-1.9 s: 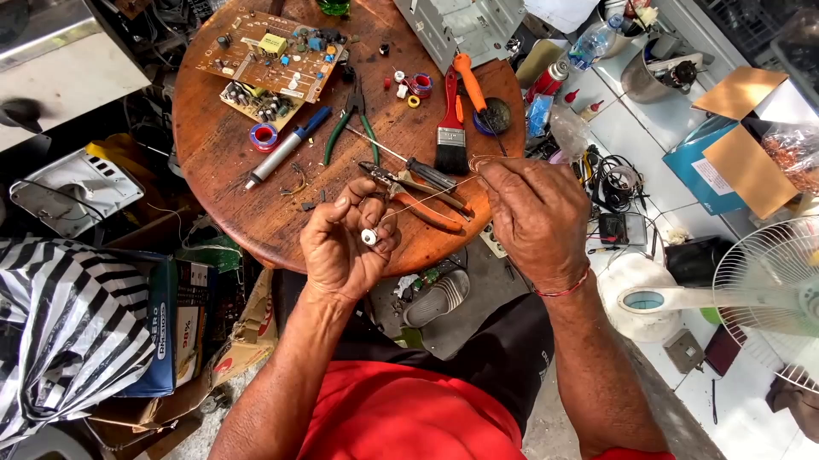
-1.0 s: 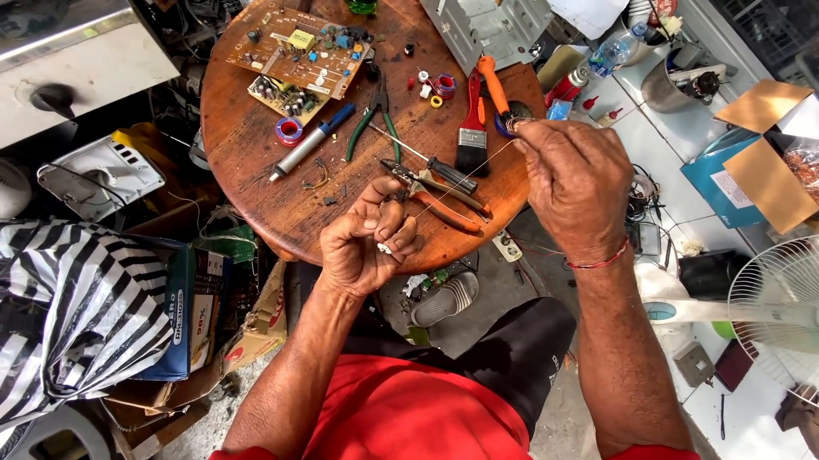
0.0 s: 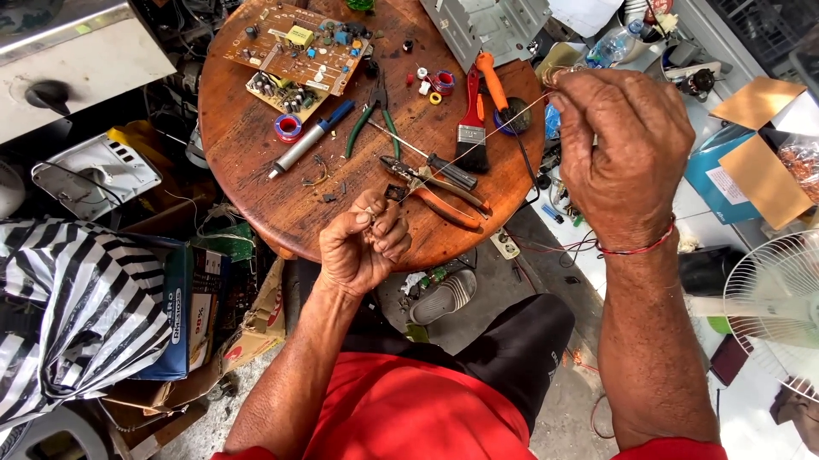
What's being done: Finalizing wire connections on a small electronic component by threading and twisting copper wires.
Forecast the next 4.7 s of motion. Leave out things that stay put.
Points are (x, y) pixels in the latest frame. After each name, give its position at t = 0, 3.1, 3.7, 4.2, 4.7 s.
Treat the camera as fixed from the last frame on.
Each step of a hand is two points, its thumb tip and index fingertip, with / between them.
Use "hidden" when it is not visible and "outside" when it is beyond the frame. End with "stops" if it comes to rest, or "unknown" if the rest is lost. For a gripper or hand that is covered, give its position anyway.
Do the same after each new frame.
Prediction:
small white coil bobbin: (374, 220) (395, 226) (417, 226) hidden hidden
thin copper wire: (471, 148) hidden hidden hidden (774, 220)
left hand: (369, 219)/(375, 213) (389, 221)/(392, 206) (409, 228)/(421, 216) (373, 213)/(375, 202) (387, 212)/(389, 205)

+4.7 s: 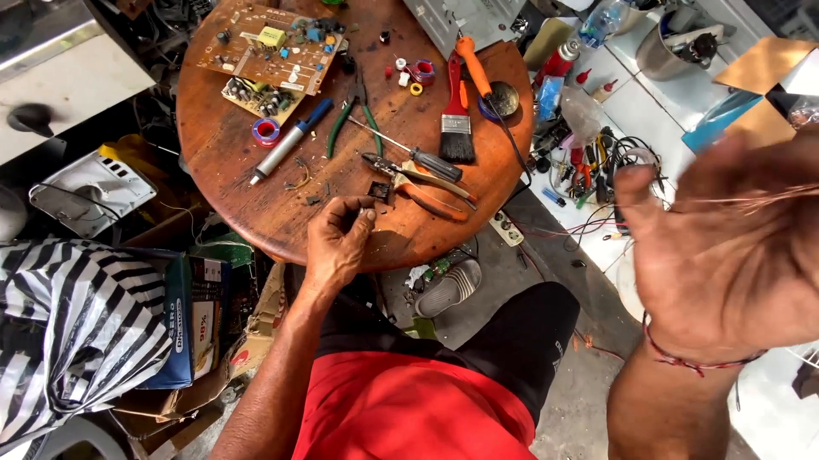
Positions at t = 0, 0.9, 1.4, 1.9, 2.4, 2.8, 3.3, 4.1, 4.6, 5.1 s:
small white coil bobbin: hidden hidden hidden hidden hidden hidden (392, 254) (411, 245) (395, 251) (377, 257)
thin copper wire: (749, 199) hidden hidden hidden hidden hidden hidden (459, 255) (451, 234) (465, 219)
left hand: (370, 211)/(373, 204) (377, 221)/(375, 212) (370, 246)/(373, 239) (362, 231)/(371, 217) (427, 253)/(429, 238) (417, 246)/(417, 233) (411, 260)/(409, 241) (421, 257)/(413, 233) (385, 243)/(395, 262) (367, 256)/(382, 254)
right hand: outside/(808, 184) (575, 273)/(551, 278) (475, 197)/(467, 189) (506, 261)/(489, 262) (431, 229)/(420, 203) (416, 255)/(397, 213) (420, 270)/(406, 269) (467, 233)/(452, 247) (494, 214)/(479, 227) (536, 188)/(513, 201)

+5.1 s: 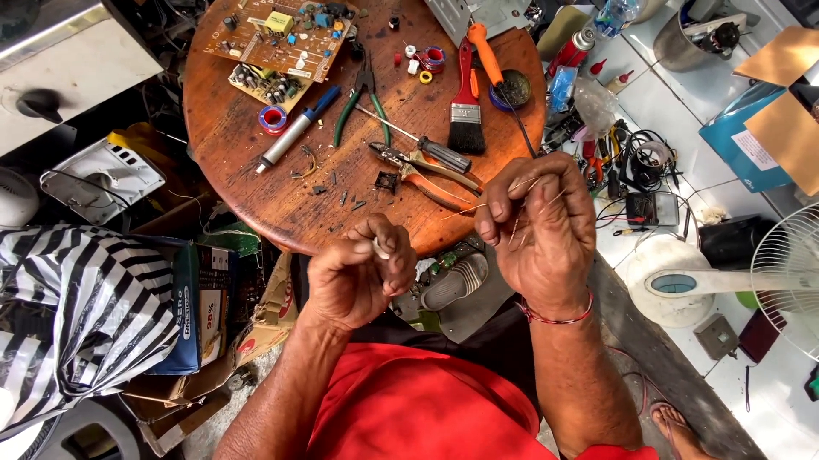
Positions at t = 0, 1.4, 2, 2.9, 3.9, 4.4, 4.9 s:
small white coil bobbin: (380, 248) hidden (379, 235) (363, 217) (356, 204) (327, 185) (309, 174)
thin copper wire: (471, 210) (400, 217) (408, 231) (440, 228) (432, 212) (380, 211) (380, 229)
left hand: (371, 247)/(386, 245) (396, 229)/(404, 225) (393, 238)/(397, 228) (349, 207)/(376, 207) (363, 211)/(354, 172) (315, 190)/(320, 167) (291, 175)/(304, 166)
right hand: (546, 178)/(521, 191) (396, 240)/(377, 200) (423, 228)/(418, 233) (459, 230)/(443, 235) (492, 213)/(473, 217) (469, 233)/(446, 242) (448, 262)/(431, 269)

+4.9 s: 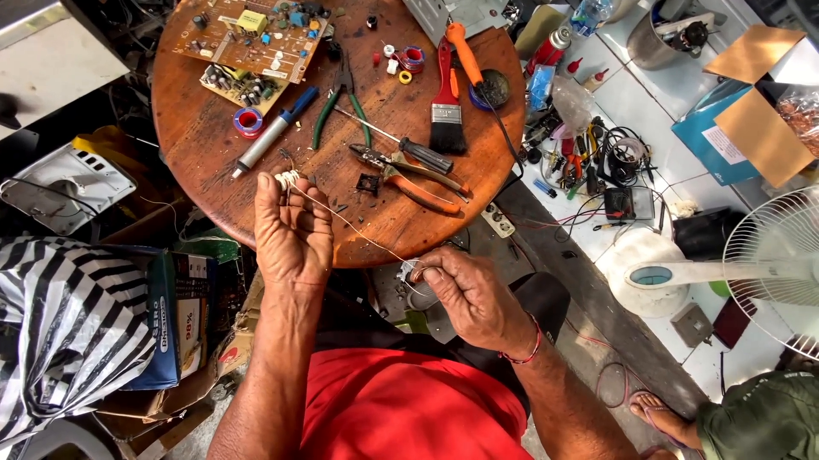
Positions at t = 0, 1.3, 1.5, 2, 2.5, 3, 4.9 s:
small white coil bobbin: (287, 180) (303, 199) (298, 202) (293, 222) (286, 247) (329, 304) hidden
thin copper wire: (362, 235) (434, 210) (420, 212) (532, 186) (346, 287) hidden hidden
left hand: (268, 182)/(282, 172) (302, 211)/(302, 183) (284, 206)/(299, 185) (410, 305)/(424, 295) (294, 250)/(312, 247) (336, 309)/(351, 301) (385, 306)/(388, 302)
right hand: (431, 268)/(414, 275) (510, 216)/(488, 223) (507, 219)/(485, 227) (559, 158)/(553, 164) (407, 316)/(399, 326) (368, 287)/(354, 278) (443, 346)/(443, 339)

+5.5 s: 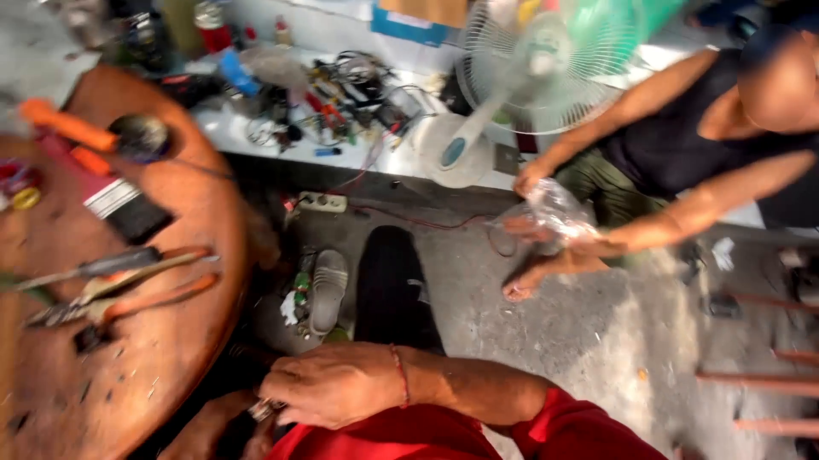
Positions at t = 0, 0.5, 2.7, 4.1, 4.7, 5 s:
small white coil bobbin: (261, 410) (211, 396) hidden hidden (151, 371) (147, 382)
thin copper wire: hidden hidden hidden hidden (207, 356) (226, 373)
left hand: (265, 435)/(262, 398) (221, 414)/(208, 366) unknown
right hand: (281, 418)/(281, 403) (226, 406)/(234, 403) (232, 358)/(204, 333) (258, 356)/(260, 367) (237, 357)/(242, 353) (256, 372)/(263, 370)

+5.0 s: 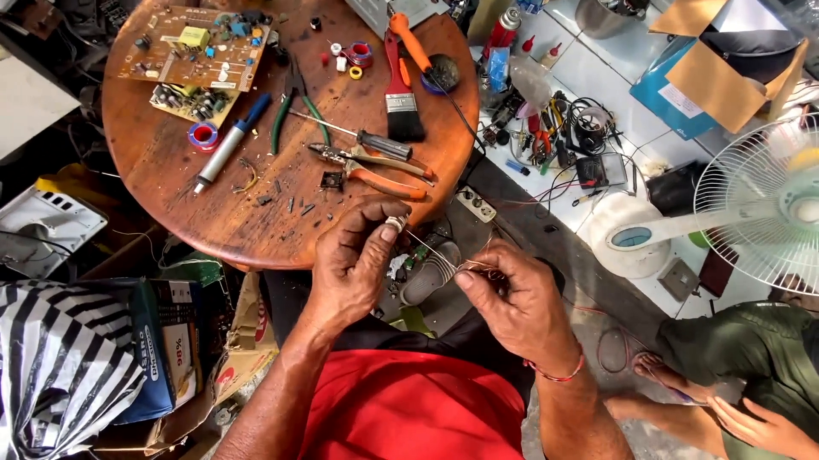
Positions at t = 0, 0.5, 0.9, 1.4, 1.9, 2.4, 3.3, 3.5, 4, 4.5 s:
small white coil bobbin: (395, 224) (373, 207) (403, 240) (420, 271) (390, 252) (440, 274) (381, 242) (394, 240) (393, 246) (393, 252)
thin copper wire: (442, 257) (418, 247) (486, 223) (441, 230) (427, 277) (451, 228) (425, 281) (463, 250) (439, 239) (416, 228)
left hand: (395, 224)/(405, 207) (369, 205)/(359, 191) (403, 240)/(398, 215) (436, 281)/(431, 258) (390, 232)/(383, 229) (437, 293)/(432, 260) (392, 248)/(390, 233) (396, 242)/(398, 230) (356, 237)/(369, 233) (398, 261)/(390, 246)
right hand: (460, 272)/(462, 276) (467, 293)/(459, 292) (547, 222)/(533, 219) (441, 250)/(408, 207) (431, 273)/(418, 276) (448, 230)/(445, 227) (446, 294)/(435, 296) (463, 254)/(456, 244) (417, 273)/(408, 274) (415, 253)/(407, 231)

